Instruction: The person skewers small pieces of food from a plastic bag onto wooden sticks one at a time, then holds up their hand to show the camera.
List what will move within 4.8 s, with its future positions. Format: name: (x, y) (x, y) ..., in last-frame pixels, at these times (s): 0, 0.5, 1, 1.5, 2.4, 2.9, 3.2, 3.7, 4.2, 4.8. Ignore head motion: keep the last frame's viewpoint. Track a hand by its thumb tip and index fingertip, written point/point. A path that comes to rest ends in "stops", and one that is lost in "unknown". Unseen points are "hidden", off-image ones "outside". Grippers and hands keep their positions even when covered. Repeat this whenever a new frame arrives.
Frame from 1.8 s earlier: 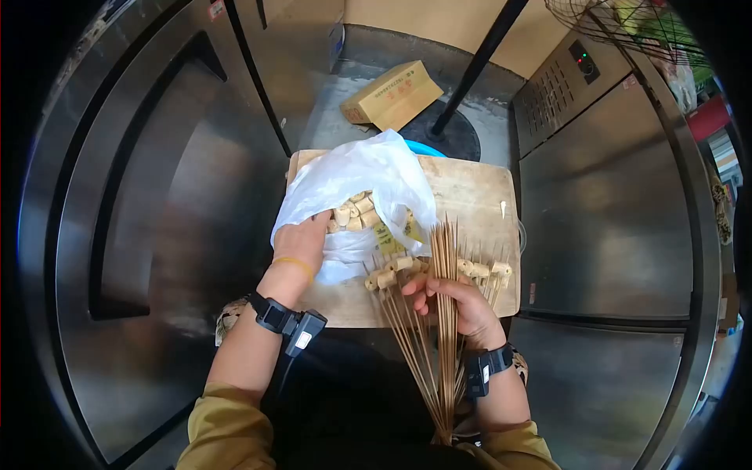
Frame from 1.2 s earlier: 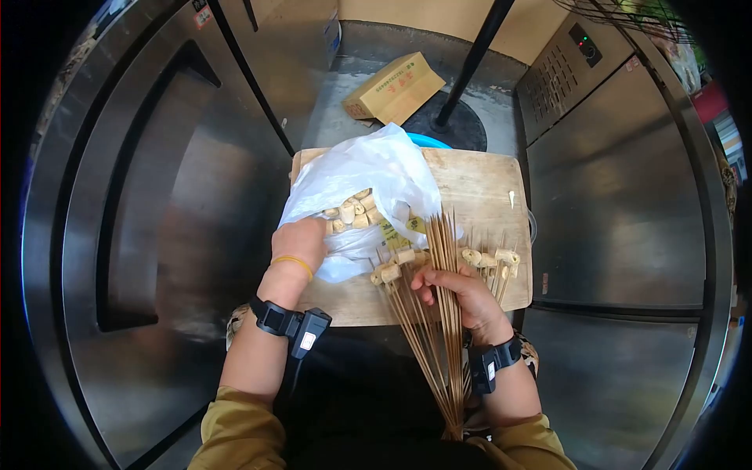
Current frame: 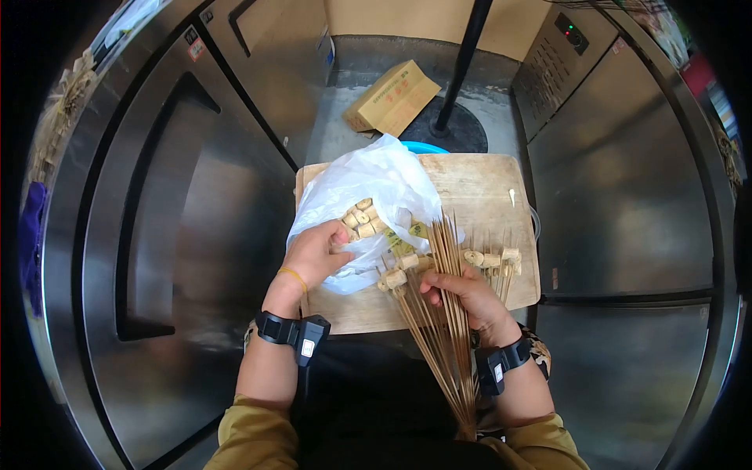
bundle of wooden skewers: (455, 305) (469, 312) (476, 310) (472, 304) (473, 308) (473, 308) (471, 307) (473, 304) (475, 306) (467, 309)
white plastic bag of food pieces: (367, 209) (377, 200) (381, 195) (378, 194) (379, 197) (374, 201) (368, 201) (367, 195) (369, 194) (365, 201)
left hand: (348, 258)/(340, 246) (396, 230)/(405, 219) (417, 221)/(428, 199) (421, 221)/(429, 207) (414, 220)/(418, 205) (398, 224)/(399, 210) (395, 236)/(398, 222) (421, 205)/(420, 197) (420, 210)/(422, 199) (394, 261)/(401, 240)
right hand: (433, 276)/(426, 277) (446, 281)/(444, 281) (457, 279)/(455, 274) (453, 273)/(451, 271) (455, 278)/(451, 272) (456, 278)/(451, 272) (451, 277)/(447, 272) (454, 276)/(449, 271) (455, 274)/(450, 271) (447, 271)/(444, 272)

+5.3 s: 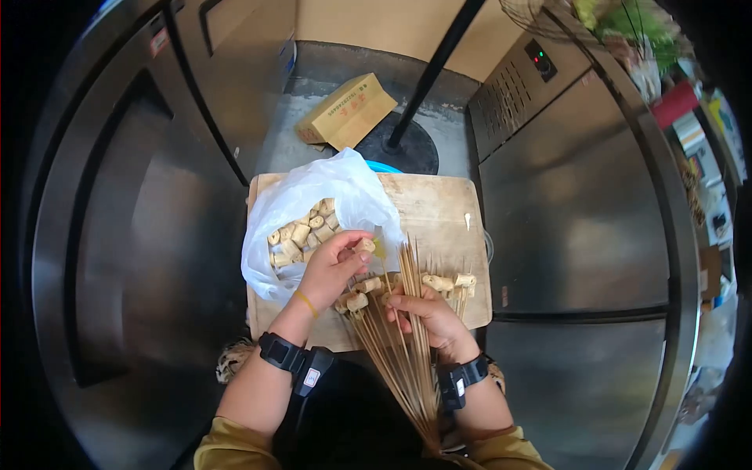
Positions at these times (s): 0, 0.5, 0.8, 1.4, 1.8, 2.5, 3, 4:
small beige food roll: (367, 246) (363, 239) (367, 237) (369, 241) (378, 253) (394, 282) hidden hidden
left hand: (368, 256)/(371, 240) (367, 252)/(362, 231) (363, 245)/(362, 224) (367, 253)/(368, 232) (374, 266)/(377, 247) (385, 293)/(390, 277) (379, 289)/(381, 283) (347, 252)/(350, 237)

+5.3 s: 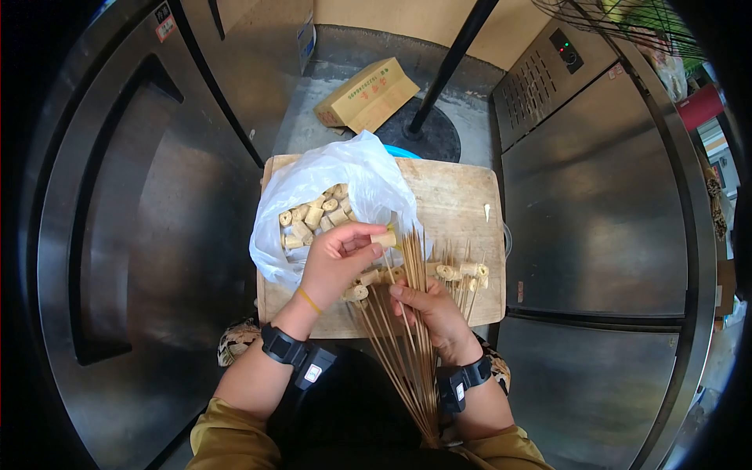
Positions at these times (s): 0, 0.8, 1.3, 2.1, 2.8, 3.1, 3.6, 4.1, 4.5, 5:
small beige food roll: (384, 239) (399, 269) (405, 271) hidden hidden hidden hidden hidden hidden hidden
small beige food roll: hidden hidden hidden hidden (373, 231) (375, 233) (387, 244) (396, 268) hidden hidden
left hand: (379, 250)/(386, 232) (392, 275)/(396, 261) (390, 278)/(393, 270) (320, 224)/(310, 212) (369, 239)/(377, 219) (370, 245)/(377, 223) (383, 259)/(388, 241) (388, 275)/(394, 259) (381, 267)/(383, 255) (304, 236)/(303, 219)
right hand: (395, 286)/(395, 292) (398, 289)/(399, 293) (420, 281)/(415, 292) (399, 289)/(394, 292) (391, 287)/(391, 290) (392, 287)/(391, 288) (395, 286)/(396, 289) (399, 281)/(399, 284) (410, 285)/(401, 296) (403, 289)/(400, 291)

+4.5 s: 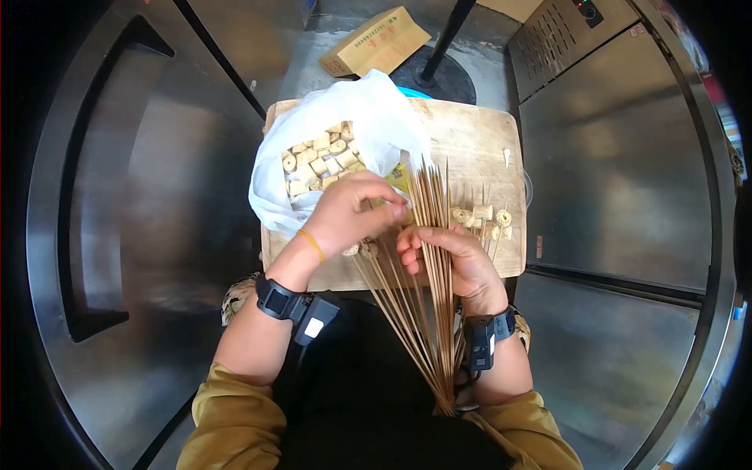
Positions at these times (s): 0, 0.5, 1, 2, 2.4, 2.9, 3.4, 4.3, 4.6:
bundle of wooden skewers: (438, 264) (440, 267) (437, 265) (442, 263) (463, 258) (433, 264) stops
small beige food roll: hidden (307, 169) (382, 165) (416, 211) (429, 208) hidden hidden hidden hidden
small beige food roll: hidden hidden hidden hidden hidden hidden (358, 159) (382, 159) (383, 158)
left hand: (393, 208)/(396, 196) (309, 180)/(308, 162) (371, 163)/(382, 151) (406, 221)/(413, 195) (403, 216)/(410, 201) (322, 160)/(309, 158) (356, 164)/(360, 148) (372, 163)/(381, 146) (376, 168)/(379, 149)
right hand: (427, 228)/(416, 240) (419, 232)/(415, 234) (407, 232)/(407, 232) (413, 225)/(414, 227) (450, 214)/(447, 228) (417, 223)/(404, 238) (410, 223)/(410, 234) (397, 229)/(403, 229) (397, 228)/(404, 228)

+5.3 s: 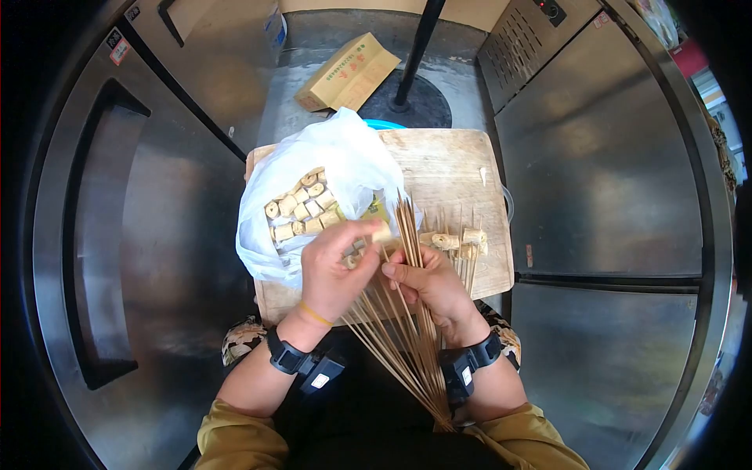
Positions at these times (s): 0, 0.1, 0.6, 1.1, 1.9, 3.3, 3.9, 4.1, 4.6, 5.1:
small beige food roll: (381, 234) (391, 247) (385, 246) hidden hidden hidden hidden hidden hidden hidden
small beige food roll: hidden hidden hidden hidden (346, 202) (353, 205) (380, 247) (378, 246) (371, 236) (401, 248)
left hand: (374, 247)/(374, 230) (383, 257)/(384, 241) (365, 253)/(365, 243) (281, 215)/(276, 201) (343, 208)/(350, 187) (353, 215)/(356, 190) (369, 251)/(380, 232) (369, 256)/(380, 237) (360, 245)/(369, 229) (388, 254)/(397, 239)
right hand: (385, 265)/(393, 267) (391, 260)/(399, 264) (406, 247)/(400, 271) (393, 258)/(385, 275) (387, 256)/(385, 266) (375, 262)/(381, 263) (382, 261)/(390, 262) (381, 261)/(389, 262) (382, 274)/(386, 276) (402, 265)/(406, 263)

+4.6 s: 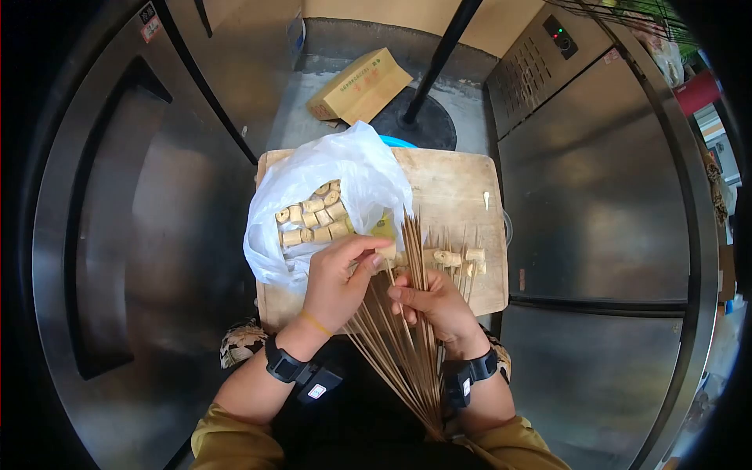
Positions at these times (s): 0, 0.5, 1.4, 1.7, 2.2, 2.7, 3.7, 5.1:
bundle of wooden skewers: (421, 311) (437, 310) (422, 308) (421, 309) (421, 303) (421, 307) (416, 307) (423, 306)
small beige food roll: (385, 250) (414, 264) (386, 260) hidden hidden hidden hidden hidden
small beige food roll: hidden hidden (316, 205) (322, 204) (373, 215) (372, 216) (378, 233) hidden
left hand: (374, 258)/(385, 244) (400, 269)/(410, 255) (318, 215)/(318, 198) (325, 213)/(325, 199) (369, 222)/(373, 203) (371, 225)/(374, 204) (371, 246)/(383, 227) (289, 221)/(290, 203)
right hand: (393, 288)/(396, 290) (412, 280)/(415, 279) (402, 271)/(392, 280) (396, 277)/(395, 273) (400, 273)/(397, 271) (391, 279)/(396, 277) (387, 280)/(389, 282) (410, 263)/(390, 271)

